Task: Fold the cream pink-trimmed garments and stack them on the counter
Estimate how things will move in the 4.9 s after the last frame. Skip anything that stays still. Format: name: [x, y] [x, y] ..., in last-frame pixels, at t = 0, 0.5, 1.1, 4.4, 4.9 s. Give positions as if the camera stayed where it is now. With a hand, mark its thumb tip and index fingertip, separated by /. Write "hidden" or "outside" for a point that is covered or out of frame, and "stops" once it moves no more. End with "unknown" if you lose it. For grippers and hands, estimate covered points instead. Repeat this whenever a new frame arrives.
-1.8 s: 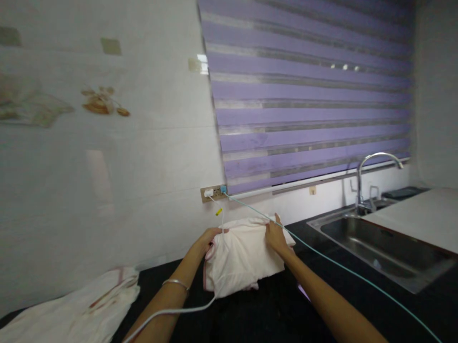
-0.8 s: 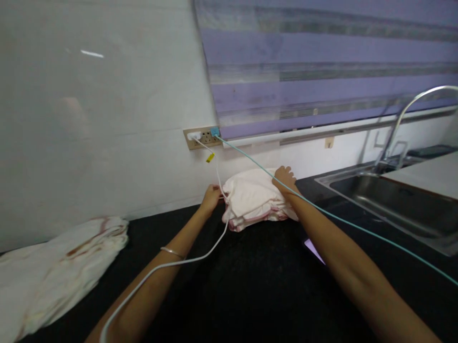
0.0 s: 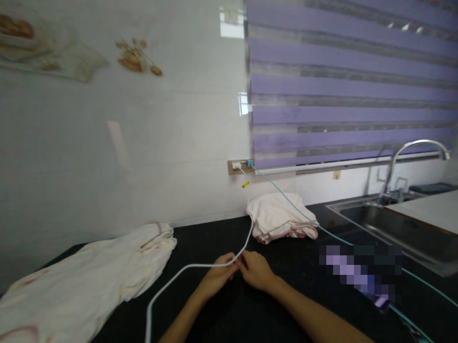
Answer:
left hand: [242, 263]/[238, 270] [243, 275]/[241, 282] [242, 279]/[241, 285] unknown
right hand: [243, 263]/[239, 263] [246, 277]/[240, 275] [248, 279]/[241, 271] unknown

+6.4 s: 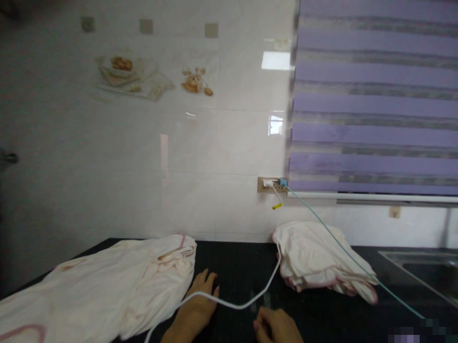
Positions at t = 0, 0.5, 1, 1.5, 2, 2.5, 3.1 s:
loose cream pink-trimmed garment: [122, 293] [122, 293] [127, 299] [185, 283] [193, 288] [215, 287] [233, 305]
left hand: [213, 287]/[214, 277] [187, 274]/[190, 276] [196, 278]/[198, 283] [257, 310]/[262, 314] [253, 310]/[259, 286] [226, 296]/[226, 277] [245, 312]/[262, 300]
right hand: [259, 327]/[256, 332] [259, 328]/[257, 336] [259, 328]/[258, 336] [253, 329]/[254, 290] [265, 297]/[253, 296] [289, 277]/[291, 273] [259, 334]/[253, 291]

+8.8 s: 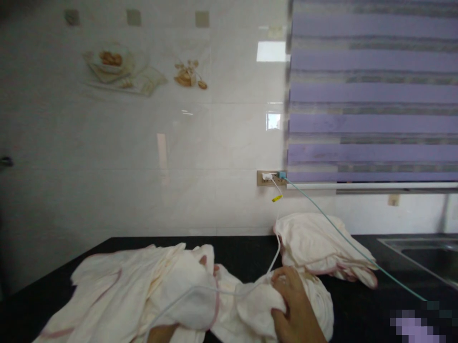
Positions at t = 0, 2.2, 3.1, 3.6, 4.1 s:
loose cream pink-trimmed garment: [247, 305] [273, 308] [264, 317] [265, 323] [275, 323]
right hand: [277, 313]/[267, 295] [261, 316]/[252, 308] [278, 295]/[270, 301] [309, 289]/[303, 281] [314, 304]/[308, 285]

